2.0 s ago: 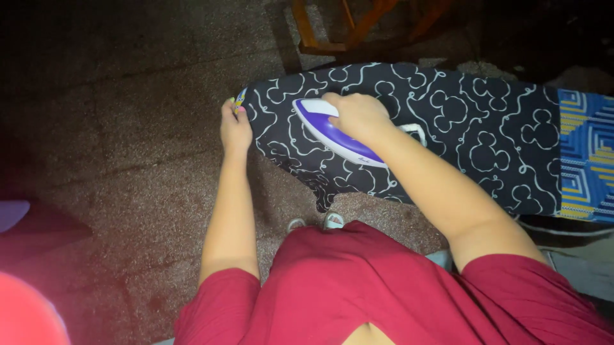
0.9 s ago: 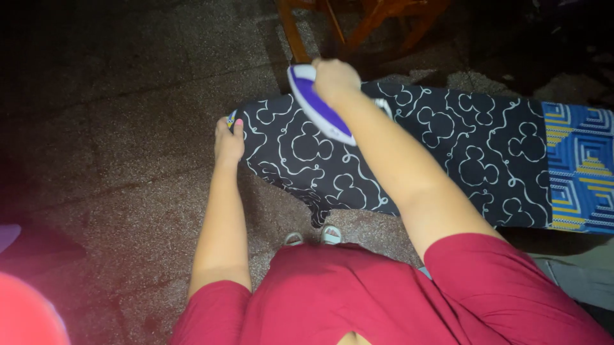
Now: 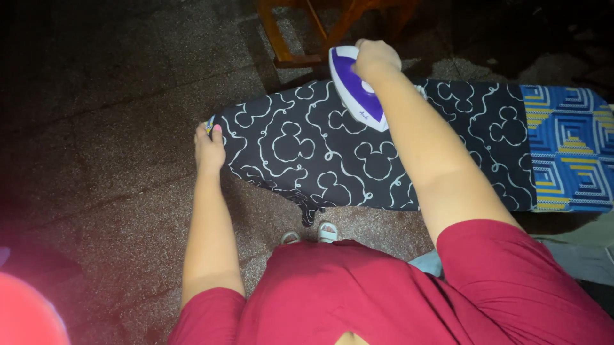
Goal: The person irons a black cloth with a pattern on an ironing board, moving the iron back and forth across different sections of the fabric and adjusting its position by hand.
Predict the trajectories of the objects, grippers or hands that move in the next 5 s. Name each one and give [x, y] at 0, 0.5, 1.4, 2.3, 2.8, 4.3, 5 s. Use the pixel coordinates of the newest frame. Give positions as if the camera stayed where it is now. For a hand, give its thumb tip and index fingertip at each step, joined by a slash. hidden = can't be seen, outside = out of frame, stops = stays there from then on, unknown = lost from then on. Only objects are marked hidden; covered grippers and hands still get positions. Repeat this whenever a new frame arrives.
purple and white iron: [359, 86] [374, 170] [414, 162] [471, 119] [503, 126] outside outside
left hand: [217, 127]/[203, 122] [213, 125]/[198, 121] [205, 124]/[190, 117] [354, 165]/[348, 142] [356, 163]/[348, 142] [419, 162]/[418, 140] [466, 164]/[466, 143]
right hand: [352, 71]/[355, 52] [366, 159]/[360, 134] [412, 153]/[408, 125] [465, 109]/[474, 88] [493, 117]/[505, 95] outside outside

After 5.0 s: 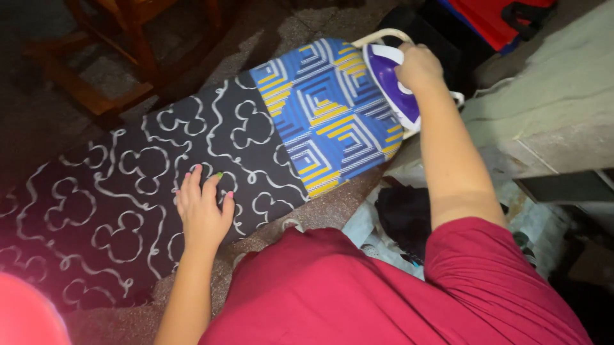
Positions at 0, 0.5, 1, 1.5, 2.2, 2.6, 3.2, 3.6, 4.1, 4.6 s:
black cloth with white Mickey pattern: [144, 192] [144, 192] [189, 196] [158, 204] [142, 215] [135, 215] [154, 208] [138, 212] [136, 209] [122, 216]
left hand: [229, 197]/[216, 177] [66, 214]/[39, 209] [8, 217]/[8, 226] outside outside outside outside outside outside outside
right hand: [398, 72]/[401, 54] [301, 110]/[304, 92] [295, 99]/[313, 97] [313, 97]/[321, 104] [335, 173]/[338, 174] [323, 162]/[338, 162] [279, 108]/[295, 102] [294, 87]/[301, 88] [239, 68]/[256, 67] [251, 66]/[263, 62]

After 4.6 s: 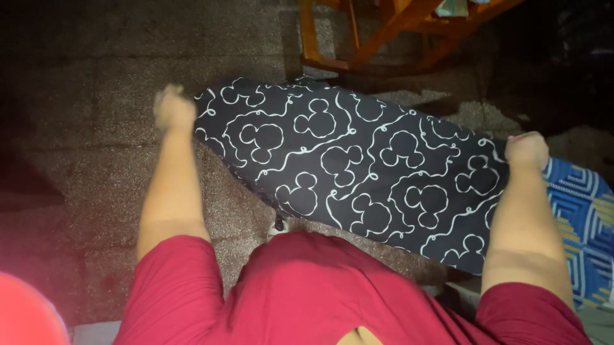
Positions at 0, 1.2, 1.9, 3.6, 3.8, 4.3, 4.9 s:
purple and white iron: hidden hidden outside [586, 294] [492, 253] [319, 158] [281, 129]
black cloth with white Mickey pattern: [350, 168] [361, 184] stops
left hand: [189, 98]/[188, 91] [264, 81]/[267, 68] [280, 97]/[273, 73] [236, 135]/[229, 121] [226, 122]/[216, 108] [232, 133]/[232, 129] [309, 205]/[317, 197]
right hand: [508, 135]/[519, 140] [470, 223]/[475, 220] [478, 233]/[491, 230] [600, 276]/outside [497, 245]/[520, 227] [312, 147]/[314, 124] [276, 122]/[270, 106]

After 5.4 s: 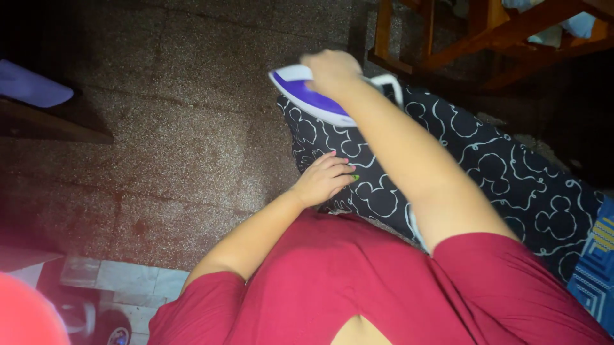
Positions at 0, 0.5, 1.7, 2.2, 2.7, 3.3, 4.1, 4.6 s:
purple and white iron: [315, 96] [366, 134] [331, 87] [419, 117] [310, 84] [438, 111] [385, 110] [374, 181]
left hand: [342, 187]/[353, 179] [340, 182]/[350, 175] [341, 187]/[349, 181] [341, 187]/[348, 182] [340, 189]/[347, 184] [338, 190]/[347, 185] [293, 104]/[292, 87] [278, 96]/[278, 87]
right hand: [308, 89]/[308, 71] [364, 129]/[355, 108] [324, 80]/[326, 64] [416, 108]/[411, 88] [304, 81]/[299, 68] [431, 100]/[430, 80] [382, 101]/[386, 84] [374, 176]/[376, 154]

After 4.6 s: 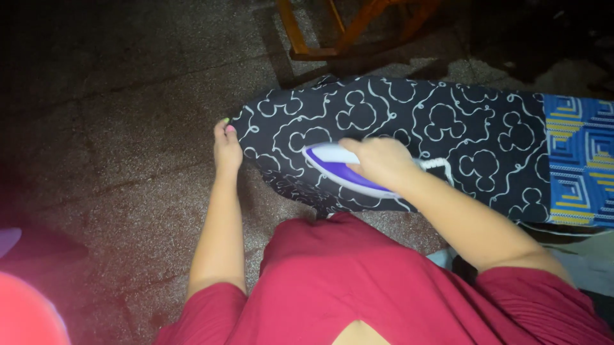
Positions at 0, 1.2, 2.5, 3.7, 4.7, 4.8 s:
purple and white iron: [352, 171] [257, 110] [340, 132] [375, 101] [349, 114] [344, 130]
left hand: [230, 128]/[225, 120] [236, 132]/[232, 124] [237, 127]/[228, 122] [236, 119]/[227, 101] [239, 107]/[229, 88] [235, 100]/[227, 84]
right hand: [350, 166]/[343, 145] [251, 99]/[248, 84] [335, 125]/[336, 106] [373, 76]/[381, 56] [350, 95]/[359, 73] [343, 116]/[348, 90]

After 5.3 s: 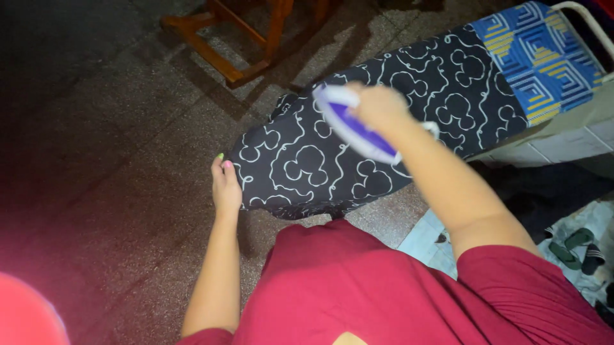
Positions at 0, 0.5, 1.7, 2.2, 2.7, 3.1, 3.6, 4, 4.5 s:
purple and white iron: [356, 123] [372, 151] [344, 110] [375, 151] [357, 93] [383, 145] [382, 101] [396, 124] [407, 105]
left hand: [227, 161]/[218, 154] [217, 162]/[219, 150] [257, 160]/[233, 145] [257, 162]/[235, 146] [257, 163]/[234, 146] [256, 163]/[231, 146] stops
right hand: [350, 113]/[351, 90] [370, 148]/[357, 125] [338, 97]/[341, 81] [367, 137]/[366, 115] [351, 79]/[358, 64] [377, 133]/[376, 114] [377, 87]/[382, 70] [391, 110]/[398, 93] [401, 85]/[397, 60]

